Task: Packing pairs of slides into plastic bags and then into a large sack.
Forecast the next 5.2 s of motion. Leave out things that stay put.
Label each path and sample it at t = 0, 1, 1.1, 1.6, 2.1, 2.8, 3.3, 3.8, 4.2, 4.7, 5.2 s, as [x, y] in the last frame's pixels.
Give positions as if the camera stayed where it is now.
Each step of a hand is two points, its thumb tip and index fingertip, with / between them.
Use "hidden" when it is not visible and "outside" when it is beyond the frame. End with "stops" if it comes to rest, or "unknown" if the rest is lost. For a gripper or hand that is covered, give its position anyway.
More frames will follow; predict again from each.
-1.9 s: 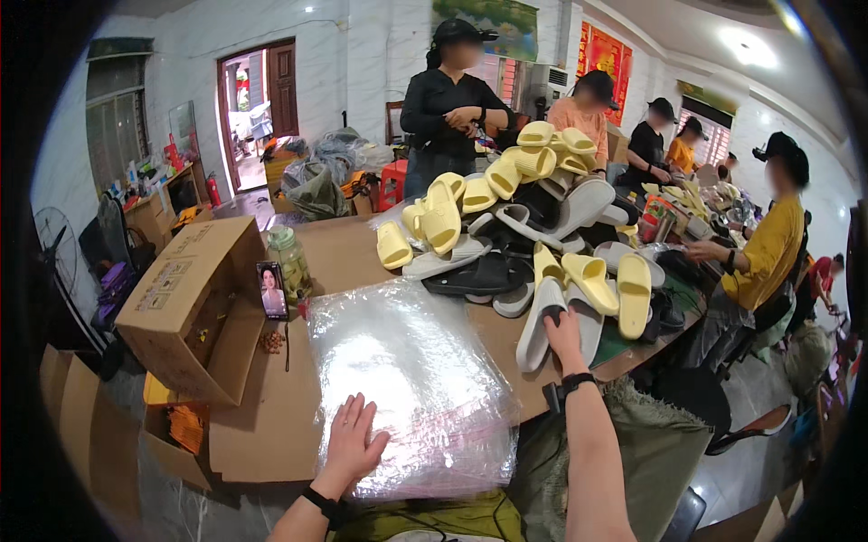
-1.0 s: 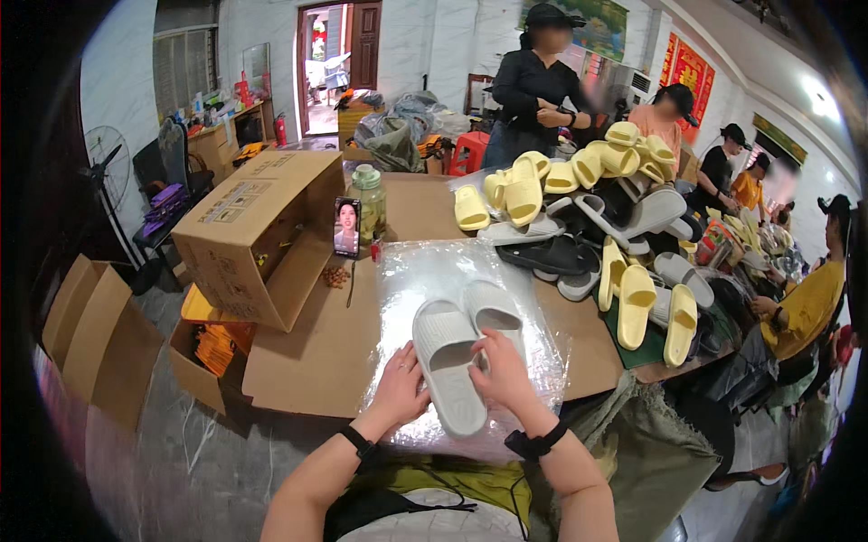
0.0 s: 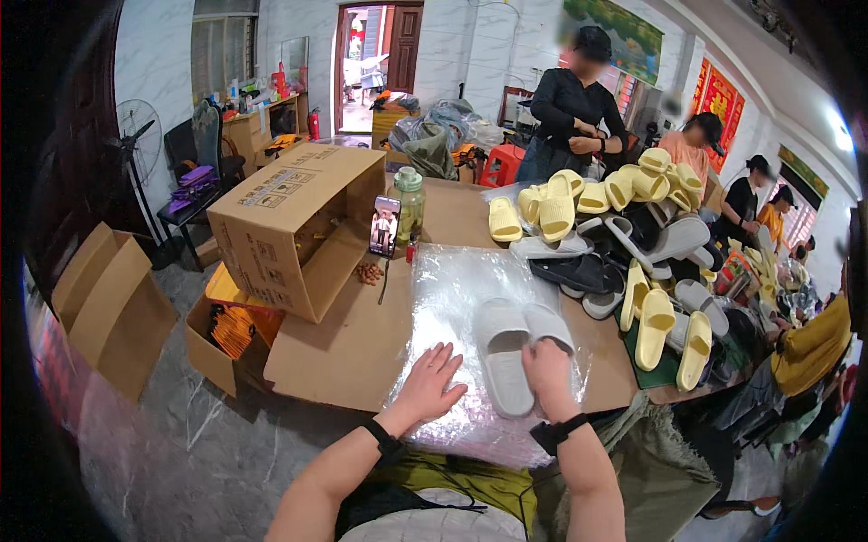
pair of light grey slides: [522, 352] [550, 397] [558, 405] [559, 408] [557, 408] [551, 414] [517, 432] [511, 413] [486, 391] [495, 363] [502, 346]
left hand: [464, 387]/[459, 357] [450, 390]/[462, 376] [450, 389]/[462, 374] [451, 395]/[459, 377] [461, 389]/[460, 380] [465, 389]/[461, 384] [474, 363]/[472, 360] [495, 393]/[498, 386] [494, 407]/[501, 400] [501, 426]/[509, 421] [465, 388]/[468, 374]
right hand: [526, 347]/[536, 355] [557, 403]/[564, 412] [572, 410]/[573, 415] [572, 416]/[572, 416] [570, 417]/[570, 417] [558, 425]/[564, 416] [521, 448]/[533, 448] [505, 419]/[519, 427] [492, 404]/[503, 405] [497, 367]/[508, 372] [492, 407]/[505, 378]

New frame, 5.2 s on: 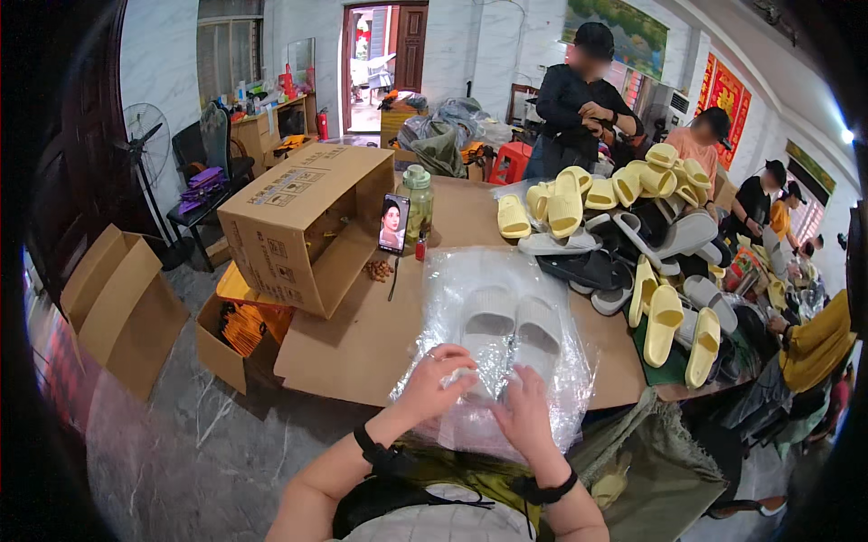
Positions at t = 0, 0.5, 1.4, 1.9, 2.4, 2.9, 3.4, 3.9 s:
pair of light grey slides: [509, 341] [507, 343] [490, 334] [483, 326] [560, 396] [598, 481] hidden hidden
clear plastic bag: [502, 347] [503, 345] [494, 345] [492, 344] [571, 393] [603, 481] hidden hidden
left hand: [472, 383]/[475, 370] [458, 362]/[458, 339] [443, 365]/[435, 334] [432, 353]/[431, 328] [434, 355]/[430, 330] [436, 356]/[432, 331] [438, 364]/[432, 334] [446, 367]/[437, 336]
right hand: [499, 403]/[511, 373] [512, 345]/[530, 350] [495, 330]/[499, 336] [492, 322]/[497, 327] [585, 406]/[580, 413] [619, 488]/[610, 489] [650, 366]/[665, 365] [658, 341]/[656, 338]

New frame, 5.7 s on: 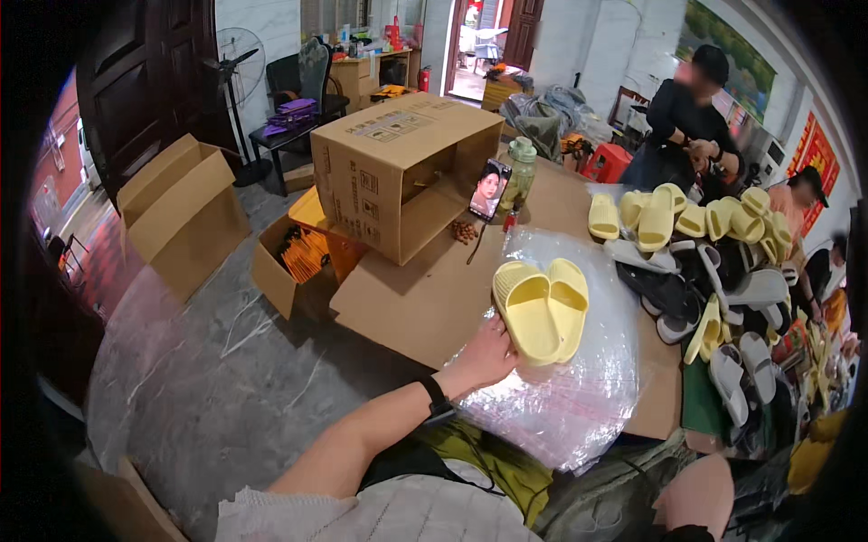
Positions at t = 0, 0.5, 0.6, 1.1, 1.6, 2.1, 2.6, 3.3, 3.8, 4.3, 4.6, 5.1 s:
pair of yellow slides: [542, 310] [542, 310] [542, 310] [542, 310] [542, 310] [542, 310] [542, 310] [537, 304] [530, 290] [535, 295] [577, 298] [567, 335]
left hand: [519, 352]/[521, 321] [518, 352]/[516, 323] [518, 353]/[517, 323] [518, 351]/[517, 321] [515, 352]/[514, 324] [514, 353]/[513, 326] [515, 353]/[516, 326] [511, 348]/[515, 326] [504, 343]/[508, 323] [508, 344]/[512, 327] [509, 343]/[509, 312] [498, 339]/[503, 310]
right hand: outside outside outside outside outside outside outside [525, 306]/[544, 308] [514, 286]/[534, 284] [532, 281]/[533, 286] [580, 293]/[580, 303] [558, 323]/[570, 332]

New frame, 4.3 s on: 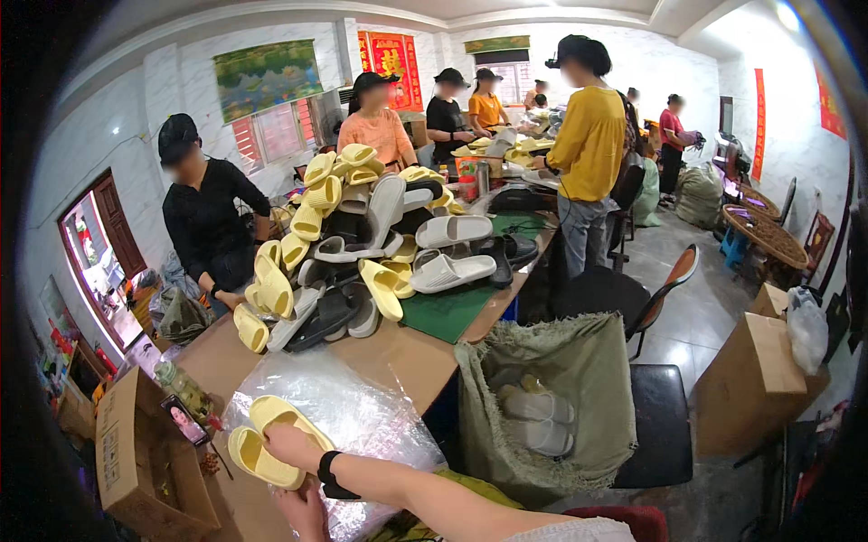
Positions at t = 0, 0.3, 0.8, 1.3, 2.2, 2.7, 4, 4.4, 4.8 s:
pair of yellow slides: [277, 442] [283, 415] [318, 433] [322, 434] [341, 431] [379, 428] [330, 446] [318, 431] [321, 428]
clear plastic bag: [339, 427] [339, 427] [339, 427] [339, 427] [339, 427] [310, 447] [296, 457] [304, 452] [316, 442]
left hand: [307, 485]/[295, 475] [306, 484]/[281, 471] [306, 488]/[282, 473] [304, 488]/[281, 474] [311, 499]/[286, 475] [322, 490]/[311, 479] [346, 484]/[345, 464] [311, 488]/[294, 466] [318, 484]/[299, 465]
right hand: [263, 439]/[270, 439] [279, 411]/[291, 413] [303, 436]/[319, 427] [307, 433]/[321, 429] [327, 429]/[343, 428] [392, 424]/[407, 426] [338, 444]/[353, 440] [366, 511]/[352, 491] [335, 419]/[348, 419]

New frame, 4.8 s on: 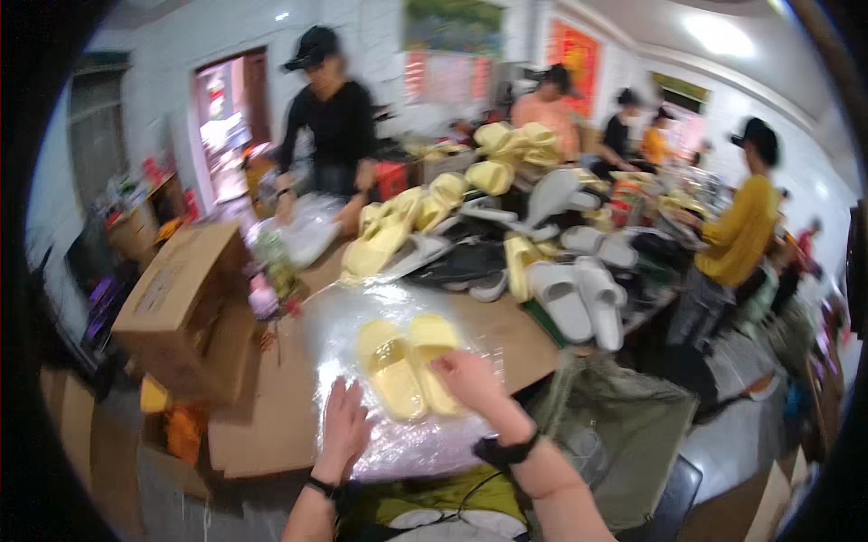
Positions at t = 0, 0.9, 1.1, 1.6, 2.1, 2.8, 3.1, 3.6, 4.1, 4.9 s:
pair of yellow slides: [412, 364] [402, 357] [407, 361] [471, 391] [601, 391] [574, 443] stops
clear plastic bag: [407, 377] [403, 368] [405, 370] [463, 388] [597, 397] [574, 443] stops
pair of light grey slides: [579, 301] [579, 301] [579, 301] [579, 301] [579, 301] [571, 298] [566, 295] [559, 291] [408, 353] [375, 372]
left hand: [363, 411]/[356, 386] [354, 411]/[337, 381] [353, 410]/[338, 382] [354, 411]/[338, 382] [356, 412]/[339, 382] [361, 414]/[339, 383] stops
right hand: [430, 362]/[438, 368] [393, 351]/[401, 350] [399, 358]/[405, 357] [485, 394]/[486, 401] [617, 411]/[611, 401] [583, 315]/[595, 305] [569, 297]/[576, 286] [568, 272]/[572, 247] [408, 380]/[399, 344] [385, 412]/[384, 377]

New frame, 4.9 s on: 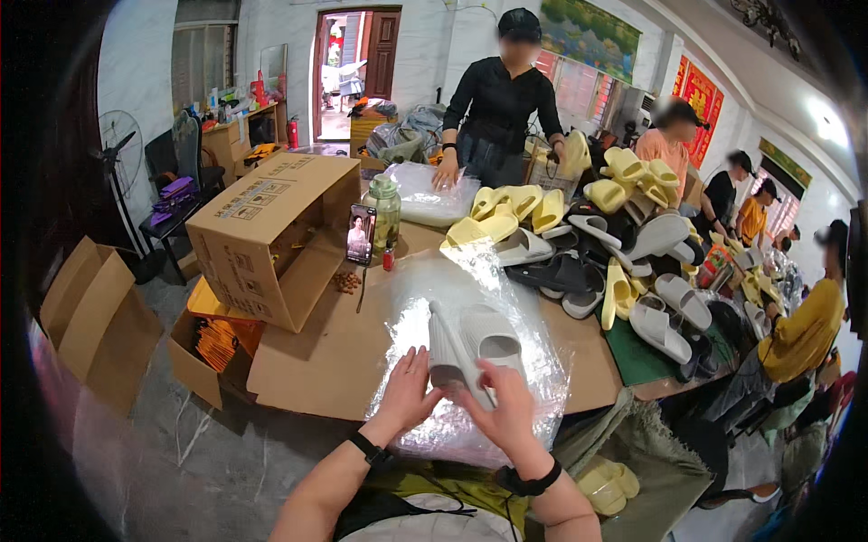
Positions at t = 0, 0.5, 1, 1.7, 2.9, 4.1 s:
pair of light grey slides: [475, 352] [466, 381] [460, 369] [467, 357] [591, 408] [508, 442]
left hand: [441, 390]/[425, 352] [432, 380]/[425, 351] [441, 391]/[435, 366] [443, 386]/[433, 355] [450, 396]/[451, 373] [449, 391]/[451, 386]
right hand: [465, 394]/[480, 360] [452, 426]/[474, 415] [441, 412]/[453, 393] [473, 368]/[491, 353] [597, 415]/[592, 415] [523, 455]/[527, 436]

